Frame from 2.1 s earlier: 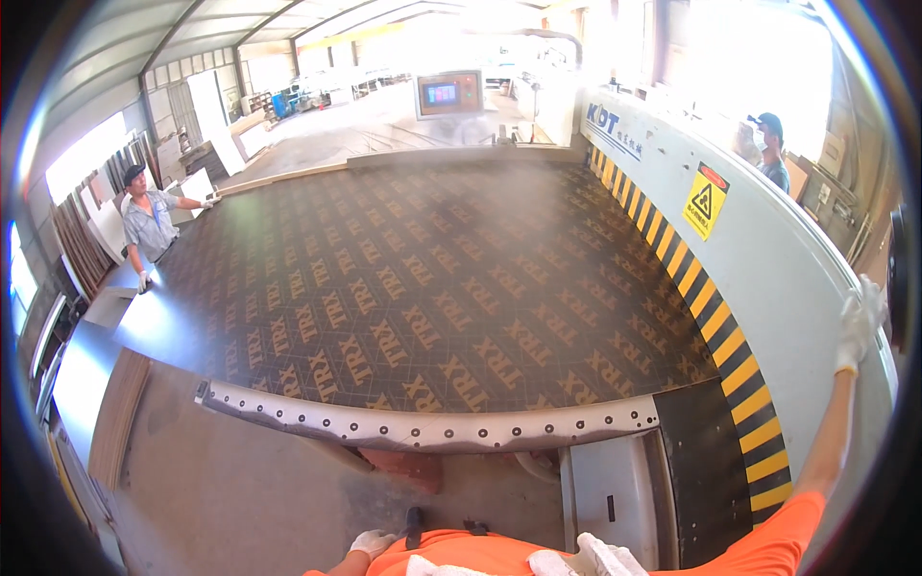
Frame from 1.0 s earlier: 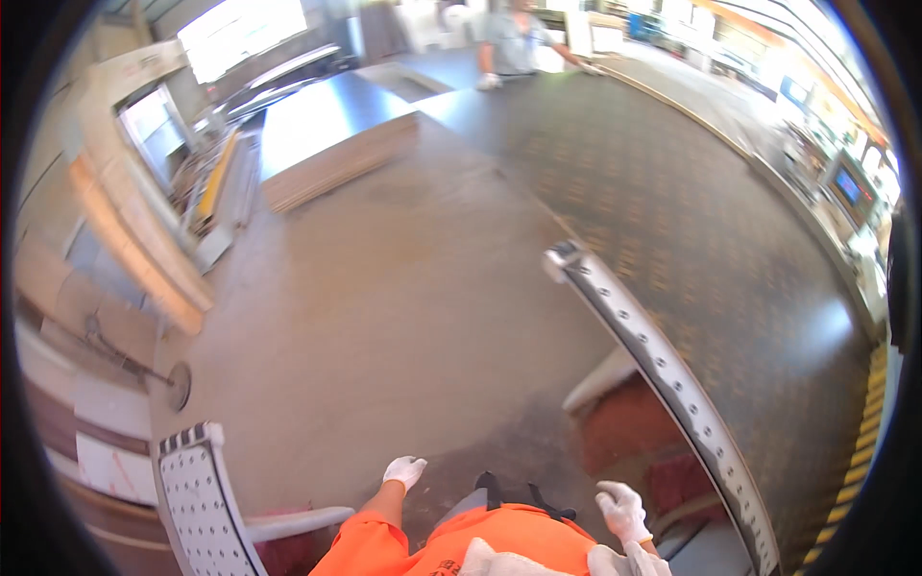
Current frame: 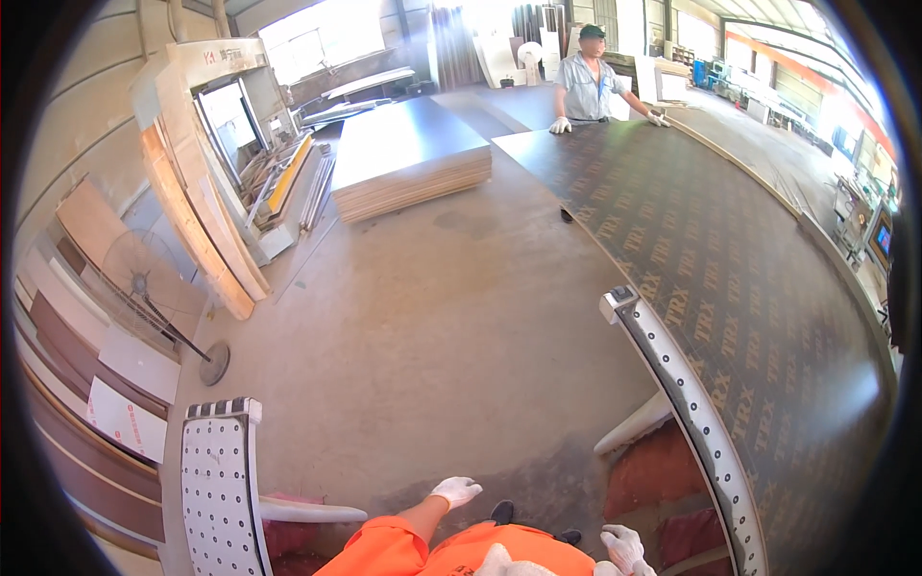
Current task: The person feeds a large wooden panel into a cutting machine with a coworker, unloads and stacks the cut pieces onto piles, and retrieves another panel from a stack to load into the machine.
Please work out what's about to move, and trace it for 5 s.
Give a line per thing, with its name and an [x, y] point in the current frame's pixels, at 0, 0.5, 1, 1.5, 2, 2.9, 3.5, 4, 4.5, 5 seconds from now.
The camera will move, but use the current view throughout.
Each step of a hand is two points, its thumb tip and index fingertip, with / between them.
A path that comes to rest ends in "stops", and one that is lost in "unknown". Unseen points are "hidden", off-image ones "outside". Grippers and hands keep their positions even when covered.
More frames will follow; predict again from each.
large dark TRX-printed plywood panel: [699, 245] [699, 245] [699, 245] [699, 245] [699, 245] [804, 370] [818, 386] [822, 419] stops
left hand: [481, 489]/[474, 486] [492, 505]/[485, 502] [488, 501]/[481, 497] [489, 501]/[482, 499] [492, 498]/[485, 494] [749, 438]/[759, 411] unknown
right hand: [603, 535]/[605, 527] [608, 534]/[609, 527] [604, 530]/[606, 525] [602, 534]/[602, 528] [605, 535]/[607, 531] [797, 540]/[806, 539] [785, 553]/[796, 554] unknown

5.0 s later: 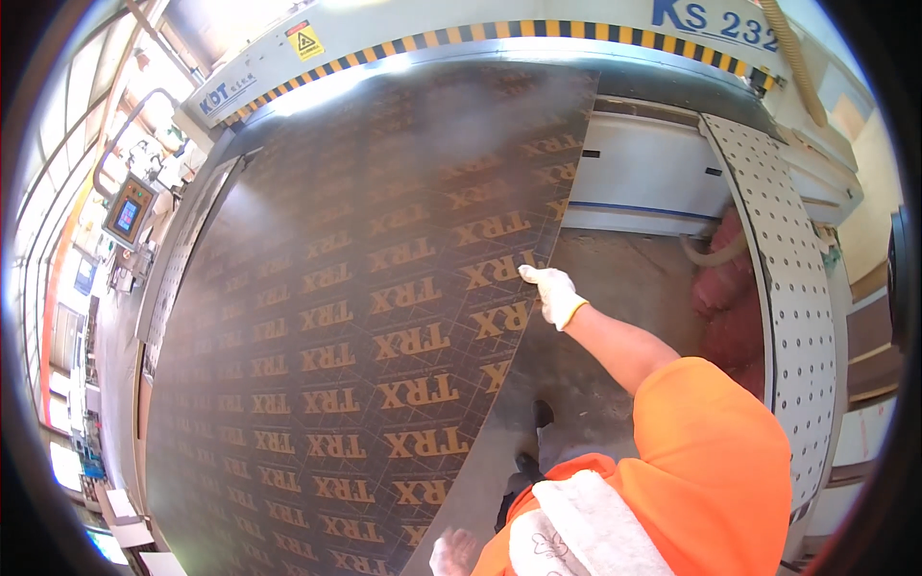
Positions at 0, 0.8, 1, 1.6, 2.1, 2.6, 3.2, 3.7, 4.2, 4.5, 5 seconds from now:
large dark TRX-printed plywood panel: [339, 295] [354, 296] [380, 314] [346, 344] [387, 474] [715, 564] hidden hidden [225, 455] [250, 399] [199, 445]
left hand: [435, 531]/[445, 518] [326, 544]/[359, 537] [333, 551]/[369, 575] [310, 556]/[318, 547] outside/[541, 573] outside/[640, 575] outside outside outside/[260, 569] [287, 569]/[289, 571] [269, 565]/[282, 562]
right hand: [520, 268]/[521, 272] [573, 376]/[573, 375] [594, 417]/[595, 410] [606, 560]/[598, 555] [792, 515]/[807, 497] unknown

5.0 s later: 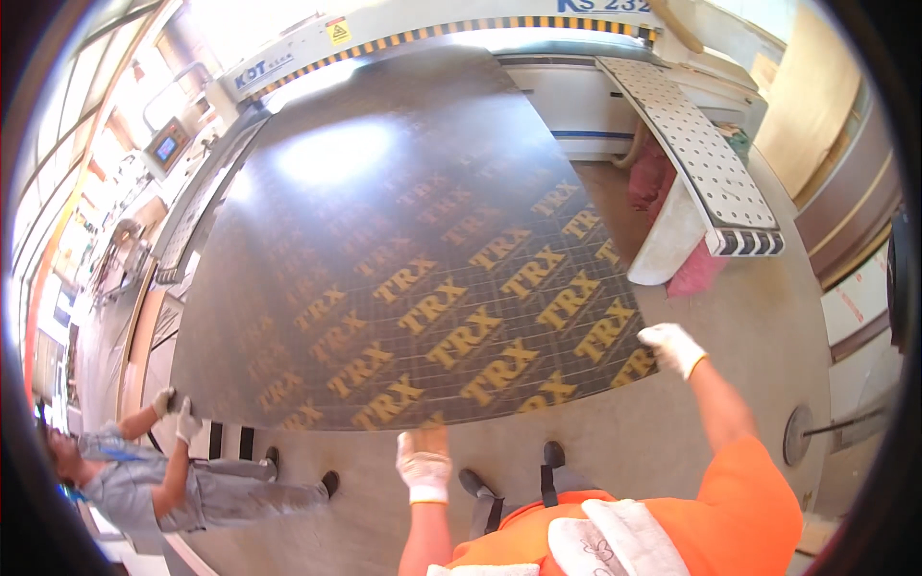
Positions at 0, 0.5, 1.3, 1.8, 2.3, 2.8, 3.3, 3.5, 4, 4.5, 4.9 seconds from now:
large dark TRX-printed plywood panel: [389, 216] [306, 247] [285, 242] [320, 169] [334, 137] [334, 126] [334, 125] [334, 126] [327, 134] stops
long thin white rod: hidden hidden hidden hidden hidden hidden hidden hidden [342, 60] [321, 71] [311, 73]
left hand: [393, 432]/[408, 420] [355, 440]/[358, 436] [385, 317]/[359, 328] [432, 147]/[405, 149] [426, 111]/[406, 111] [424, 89]/[406, 90] [425, 88]/[408, 90] stops
right hand: [638, 336]/[646, 332] [450, 432]/[448, 432] [587, 248]/[586, 250] [514, 123]/[513, 127] [460, 64]/[459, 65] outside outside [413, 19]/[410, 19] [379, 59]/[371, 62] [345, 70]/[337, 74] [334, 73]/[326, 76]

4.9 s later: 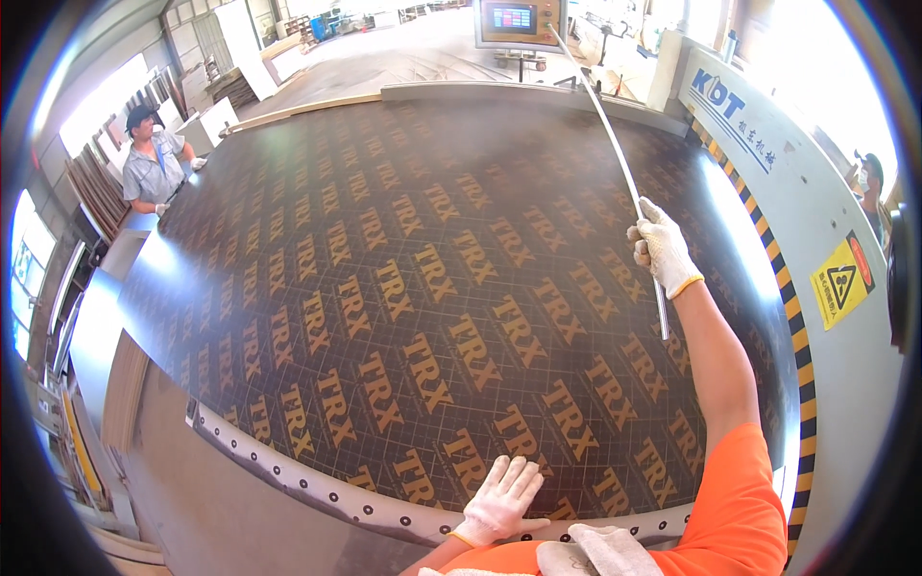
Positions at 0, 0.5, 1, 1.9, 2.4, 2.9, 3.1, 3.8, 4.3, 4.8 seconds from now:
long thin white rod: [617, 151] [612, 147] [748, 156] hidden hidden hidden hidden hidden hidden hidden
left hand: [549, 517]/[538, 477] [548, 519]/[541, 478] [546, 519]/[538, 478] [536, 514]/[532, 474] [547, 507]/[542, 471] outside outside outside stops
right hand: [640, 222]/[641, 202] [632, 203]/[632, 183] [769, 216]/[763, 215] unknown

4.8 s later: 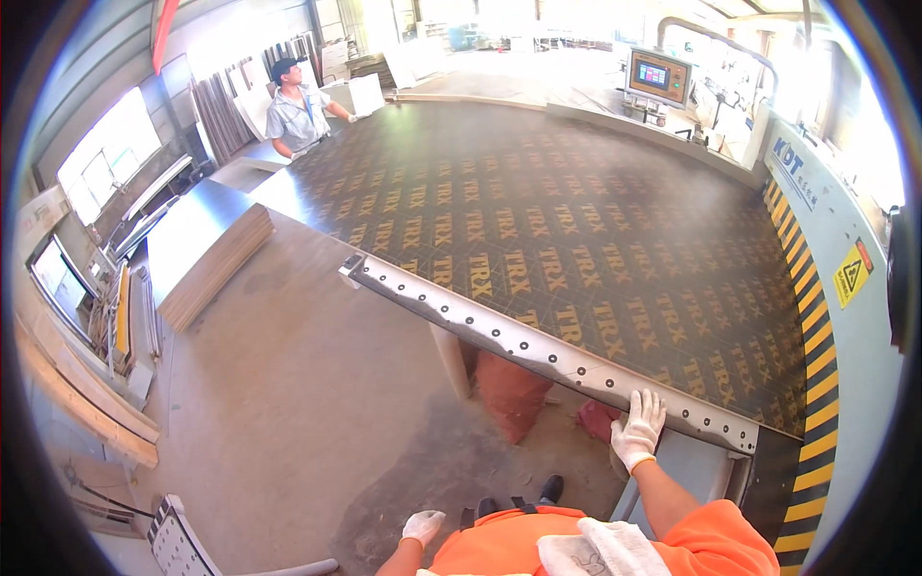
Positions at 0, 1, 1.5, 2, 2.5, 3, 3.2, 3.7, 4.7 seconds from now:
large dark TRX-printed plywood panel: [533, 216] [533, 216] [533, 216] [533, 216] [533, 216] [533, 216] [533, 216] [533, 216] [650, 223]
left hand: [443, 513]/[440, 515] [447, 514]/[444, 516] [444, 517]/[442, 519] [458, 508]/[453, 511] [511, 479]/[501, 479] [525, 483]/[517, 484] [530, 480]/[522, 483] [525, 476]/[518, 479] [659, 419]/[654, 425]

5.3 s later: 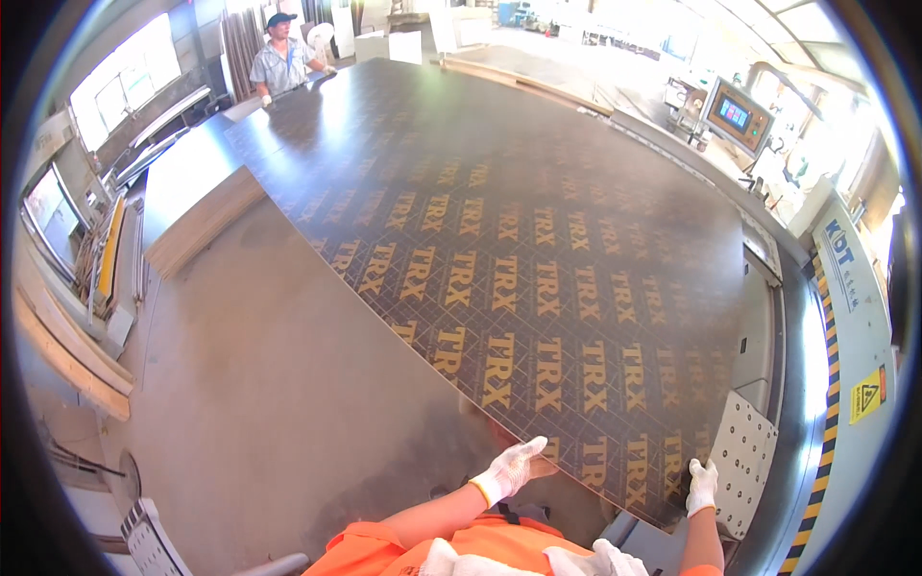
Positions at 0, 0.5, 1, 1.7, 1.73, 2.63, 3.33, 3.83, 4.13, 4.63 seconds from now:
large dark TRX-printed plywood panel: [483, 180] [531, 200] [619, 232] [663, 243] [671, 238] [652, 225] [621, 233] [615, 233] [608, 254] [620, 264]
left hand: [537, 439]/[547, 444] [606, 484]/[615, 483] [607, 499]/[607, 494] [592, 506]/[586, 501] [591, 506]/[585, 502] [540, 481]/[531, 510] [566, 465]/[537, 501] [540, 482]/[509, 504] [562, 484]/[518, 499] [570, 539]/[518, 551]
right hand: [696, 461]/[697, 453] [691, 458]/[684, 457] [670, 465]/[662, 465] [742, 338]/[733, 337] [746, 330]/[738, 329] [720, 345]/[713, 345] [680, 383]/[674, 384] [673, 410]/[662, 417] [690, 407]/[684, 414] [699, 427]/[718, 396]

